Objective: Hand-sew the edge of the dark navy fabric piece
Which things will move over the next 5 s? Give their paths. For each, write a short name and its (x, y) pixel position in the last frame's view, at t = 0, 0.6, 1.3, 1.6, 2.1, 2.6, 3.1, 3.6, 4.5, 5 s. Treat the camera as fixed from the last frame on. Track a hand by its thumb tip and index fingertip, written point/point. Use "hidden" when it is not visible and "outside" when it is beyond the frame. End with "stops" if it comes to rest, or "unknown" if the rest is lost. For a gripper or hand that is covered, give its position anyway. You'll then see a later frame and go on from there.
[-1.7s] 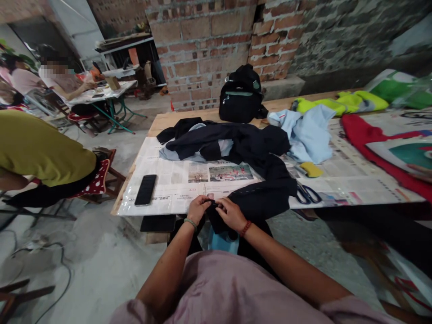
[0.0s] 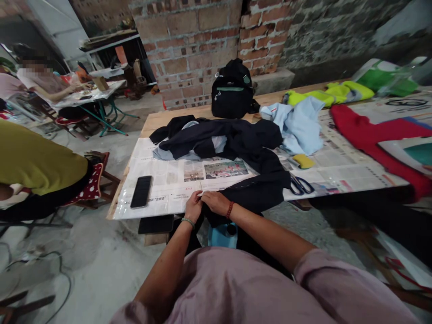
left hand: (205, 199)/(203, 192) (205, 201)/(203, 191) (204, 200)/(203, 192) (203, 202)/(202, 191) (202, 205)/(200, 192) (203, 205)/(202, 205) (204, 204)/(205, 202) stops
right hand: (205, 201)/(202, 202) (204, 198)/(201, 199) (199, 187)/(201, 187) (206, 183)/(208, 181) (213, 191)/(212, 189) (210, 207)/(208, 210) (212, 207)/(209, 210) (210, 205)/(208, 208) (211, 203)/(208, 200) (209, 203)/(204, 202)

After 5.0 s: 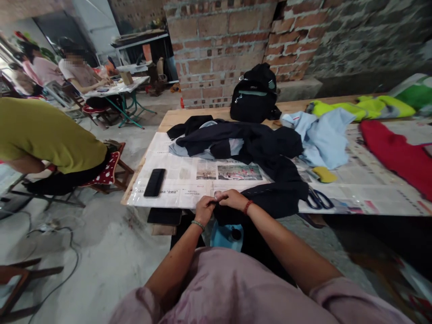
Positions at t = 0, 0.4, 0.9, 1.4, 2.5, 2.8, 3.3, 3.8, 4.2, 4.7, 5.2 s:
dark navy fabric piece: (262, 197) (259, 197) (259, 198) (260, 197) (265, 193) (261, 193) (248, 172) (245, 189) (247, 190) (242, 186) (244, 190)
dark-handled scissors: (317, 198) (317, 198) (317, 198) (317, 198) (317, 198) (317, 198) (317, 198) (317, 198) (317, 198) (313, 189) (317, 216)
left hand: (213, 204)/(216, 202) (213, 204)/(216, 202) (215, 201)/(215, 198) (217, 200)/(216, 198) (221, 202)/(221, 198) (218, 195)/(218, 192) (221, 137)/(227, 135) (197, 205)/(206, 204) (203, 187)/(205, 186) (213, 183)/(216, 183) (200, 194)/(199, 195)
right hand: (219, 202)/(215, 201) (216, 196)/(214, 199) (217, 192)/(217, 194) (217, 193)/(218, 193) (234, 176)/(232, 173) (232, 201)/(229, 194) (258, 147)/(253, 147) (239, 212)/(233, 210) (306, 199)/(300, 194) (315, 195)/(315, 190) (309, 221)/(311, 211)

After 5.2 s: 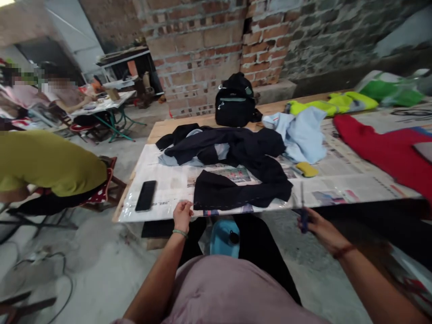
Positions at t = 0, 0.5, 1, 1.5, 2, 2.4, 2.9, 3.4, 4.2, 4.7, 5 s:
dark-handled scissors: (303, 212) (233, 236) (220, 239) (210, 229) (232, 240) (306, 201) (297, 185) (302, 192) stops
left hand: (191, 202)/(191, 204) (190, 222)/(188, 224) (191, 222)/(190, 225) (191, 223)/(191, 227) (192, 236)/(191, 240) (206, 227)/(204, 230) (209, 229)/(207, 233) (224, 225)/(223, 231) (220, 230)/(220, 235) stops
right hand: (297, 218)/(298, 208) (231, 252)/(229, 241) (215, 243)/(216, 244) (203, 231)/(207, 233) (232, 249)/(230, 239) (301, 203)/(311, 201) (296, 180)/(298, 184) (231, 237)/(227, 224) (227, 226)/(225, 229) (232, 225)/(233, 230) (233, 239)/(228, 226)

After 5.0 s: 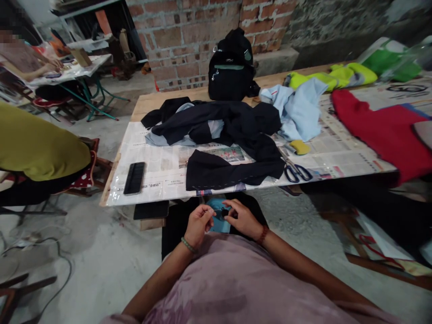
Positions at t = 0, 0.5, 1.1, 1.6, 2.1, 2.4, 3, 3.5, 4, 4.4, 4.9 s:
left hand: (213, 209)/(213, 213) (221, 207)/(221, 210) (179, 176)/(180, 176) (180, 176)/(181, 175) (180, 177)/(181, 176) (179, 178)/(181, 176) (194, 205)/(194, 202) (208, 218)/(209, 214) (213, 223)/(214, 216) (214, 221)/(215, 220) (214, 219)/(213, 221)
right hand: (226, 217)/(221, 205) (227, 198)/(226, 202) (316, 141)/(315, 143) (303, 145)/(305, 145) (288, 147)/(290, 145) (283, 142)/(284, 144) (224, 215)/(221, 215) (217, 219)/(214, 211) (215, 225)/(217, 209) (215, 223)/(217, 208) (215, 224)/(215, 211)

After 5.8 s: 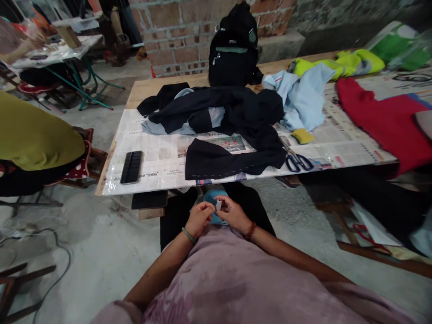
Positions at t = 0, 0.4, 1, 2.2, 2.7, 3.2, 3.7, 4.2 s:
small spool of white thread: (219, 205) (221, 207) (230, 212) (227, 213) (228, 218) (228, 217) (233, 223) (248, 199)
left hand: (215, 208)/(214, 210) (213, 207)/(211, 210) (183, 212)/(182, 213) unknown
right hand: (216, 213)/(215, 199) (223, 207)/(216, 200) (225, 201)/(227, 207) (220, 210)/(224, 213) (218, 211)/(224, 214) (219, 207)/(224, 212) (223, 212)/(227, 216) (245, 197)/(245, 201)

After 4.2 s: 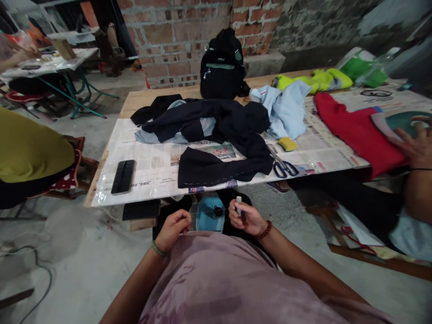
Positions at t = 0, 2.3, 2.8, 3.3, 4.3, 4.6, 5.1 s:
small spool of white thread: (239, 206) (316, 166) (324, 152) hidden hidden hidden hidden
right hand: (236, 204)/(236, 208) (320, 172)/(316, 166) (330, 149)/(332, 151) (329, 155)/(332, 155) (224, 218)/(217, 198) (201, 228)/(198, 219) (208, 222)/(209, 223)

